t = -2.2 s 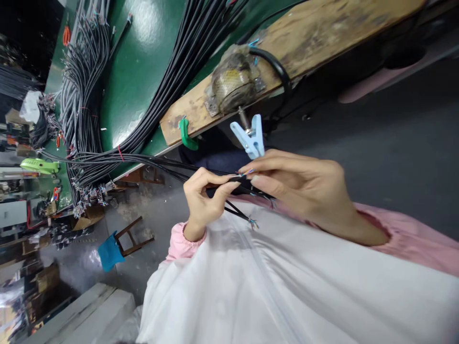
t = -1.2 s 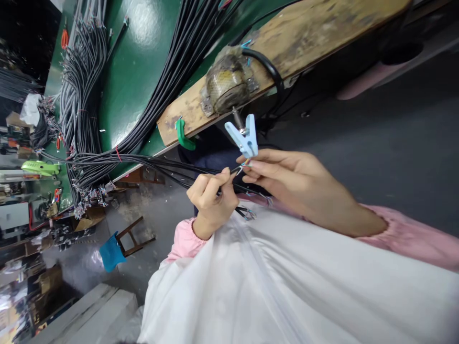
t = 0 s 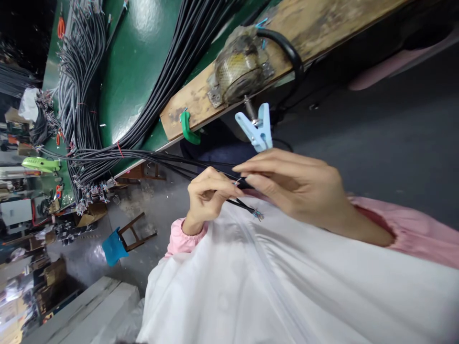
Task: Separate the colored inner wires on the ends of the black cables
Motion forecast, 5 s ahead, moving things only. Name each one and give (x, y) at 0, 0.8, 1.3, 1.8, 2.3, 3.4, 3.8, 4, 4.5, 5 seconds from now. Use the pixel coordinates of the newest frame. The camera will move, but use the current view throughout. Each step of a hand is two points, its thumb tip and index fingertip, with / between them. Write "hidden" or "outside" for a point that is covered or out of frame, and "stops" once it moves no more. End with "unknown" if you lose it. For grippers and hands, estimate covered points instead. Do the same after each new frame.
bundle of black cables: (161, 159) (165, 157) (165, 153) (167, 154) (178, 164) (153, 162) (158, 167) stops
left hand: (238, 197)/(232, 199) (274, 187)/(250, 185) (269, 158)/(253, 171) (276, 163)/(259, 173) (177, 106)/(171, 96) (222, 181)/(225, 179) (236, 177)/(234, 181) (244, 177)/(236, 181) (258, 176)/(250, 166) (249, 187)/(252, 192)
right hand: (243, 172)/(236, 180) (259, 162)/(263, 171) (261, 96)/(235, 135) (275, 104)/(240, 145) (222, 191)/(209, 173) (207, 196)/(204, 192) (237, 173)/(227, 171) (238, 170)/(232, 172) (249, 163)/(246, 171) (264, 149)/(257, 163)

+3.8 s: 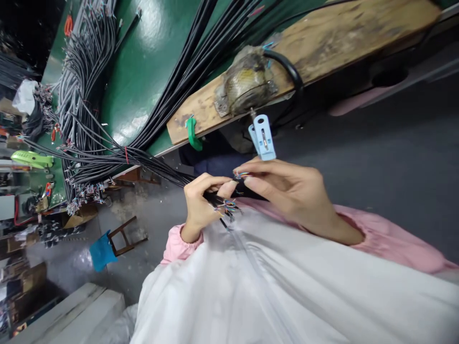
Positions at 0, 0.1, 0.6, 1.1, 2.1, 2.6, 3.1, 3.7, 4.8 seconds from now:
left hand: (240, 183)/(235, 187) (247, 183)/(236, 188) (260, 183)/(251, 174) (252, 193)/(252, 198) (282, 159)/(257, 174) (266, 200)/(256, 181) (258, 197)/(236, 189) (265, 193)/(249, 186) (278, 179)/(253, 184)
right hand: (240, 179)/(229, 177) (242, 176)/(234, 178) (254, 170)/(247, 178) (267, 158)/(259, 171) (277, 111)/(242, 149) (271, 146)/(253, 159) (266, 174)/(266, 183) (258, 178)/(260, 185) (266, 168)/(265, 179)

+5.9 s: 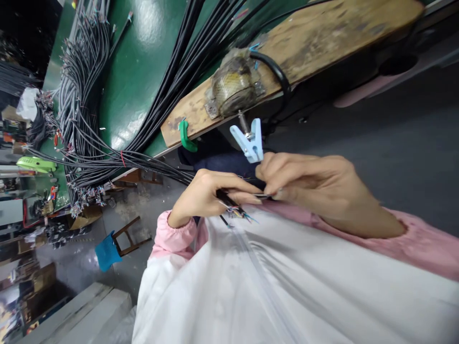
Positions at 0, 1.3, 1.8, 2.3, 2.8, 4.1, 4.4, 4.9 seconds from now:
left hand: (263, 200)/(259, 198) (252, 194)/(262, 179) (245, 214)/(256, 215) (248, 210)/(252, 218) (253, 172)/(258, 180) (248, 196)/(252, 188) (253, 188)/(254, 181) (260, 186)/(250, 186)
right hand: (268, 192)/(261, 199) (258, 179)/(249, 186) (252, 187)/(245, 194) (258, 190)/(260, 202) (261, 107)/(225, 150) (245, 195)/(244, 190) (251, 177)/(254, 185) (255, 173)/(255, 186)

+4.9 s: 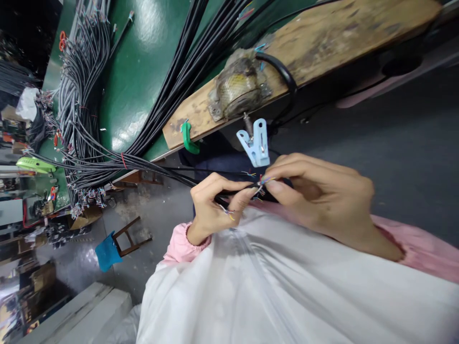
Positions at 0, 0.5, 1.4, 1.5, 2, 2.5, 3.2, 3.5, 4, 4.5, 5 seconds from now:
left hand: (267, 191)/(255, 190) (263, 185)/(253, 188) (256, 182)/(247, 190) (253, 181)/(247, 189) (268, 185)/(249, 187) (273, 208)/(264, 195) (265, 192)/(254, 189) (261, 196)/(266, 198) (257, 197)/(263, 195) (287, 197)/(257, 197) (297, 172)/(251, 188)
right hand: (261, 177)/(261, 191) (260, 175)/(259, 190) (251, 178)/(252, 184) (245, 182)/(250, 187) (250, 177)/(247, 180) (264, 191)/(260, 196) (262, 177)/(255, 188) (254, 182)/(252, 194) (260, 183)/(250, 196) (279, 130)/(250, 151) (265, 115)/(238, 155)

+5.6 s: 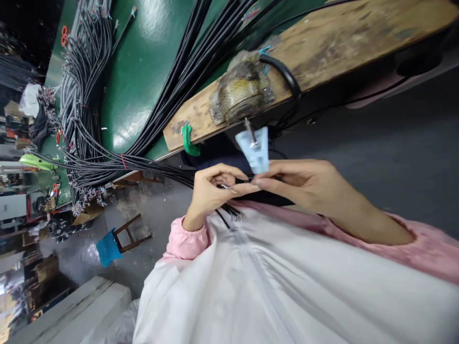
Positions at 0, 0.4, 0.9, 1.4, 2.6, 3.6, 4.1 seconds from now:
left hand: (263, 193)/(247, 182) (258, 200)/(243, 192) (260, 198)/(254, 210) (260, 200)/(252, 200) (256, 222)/(262, 230) (275, 181)/(251, 187) (279, 184)/(257, 186)
right hand: (251, 184)/(251, 190) (256, 177)/(250, 183) (262, 191)/(241, 196) (259, 186)/(256, 197) (261, 210)/(252, 223) (255, 127)/(237, 156) (279, 117)/(245, 162)

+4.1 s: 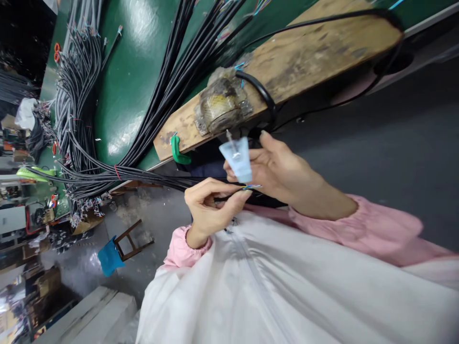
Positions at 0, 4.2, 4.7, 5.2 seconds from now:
bundle of black cables: (158, 179) (122, 191) (144, 190) (151, 192)
left hand: (264, 194)/(246, 194) (199, 121)/(216, 105) (199, 196)/(205, 191) (220, 209)/(224, 204)

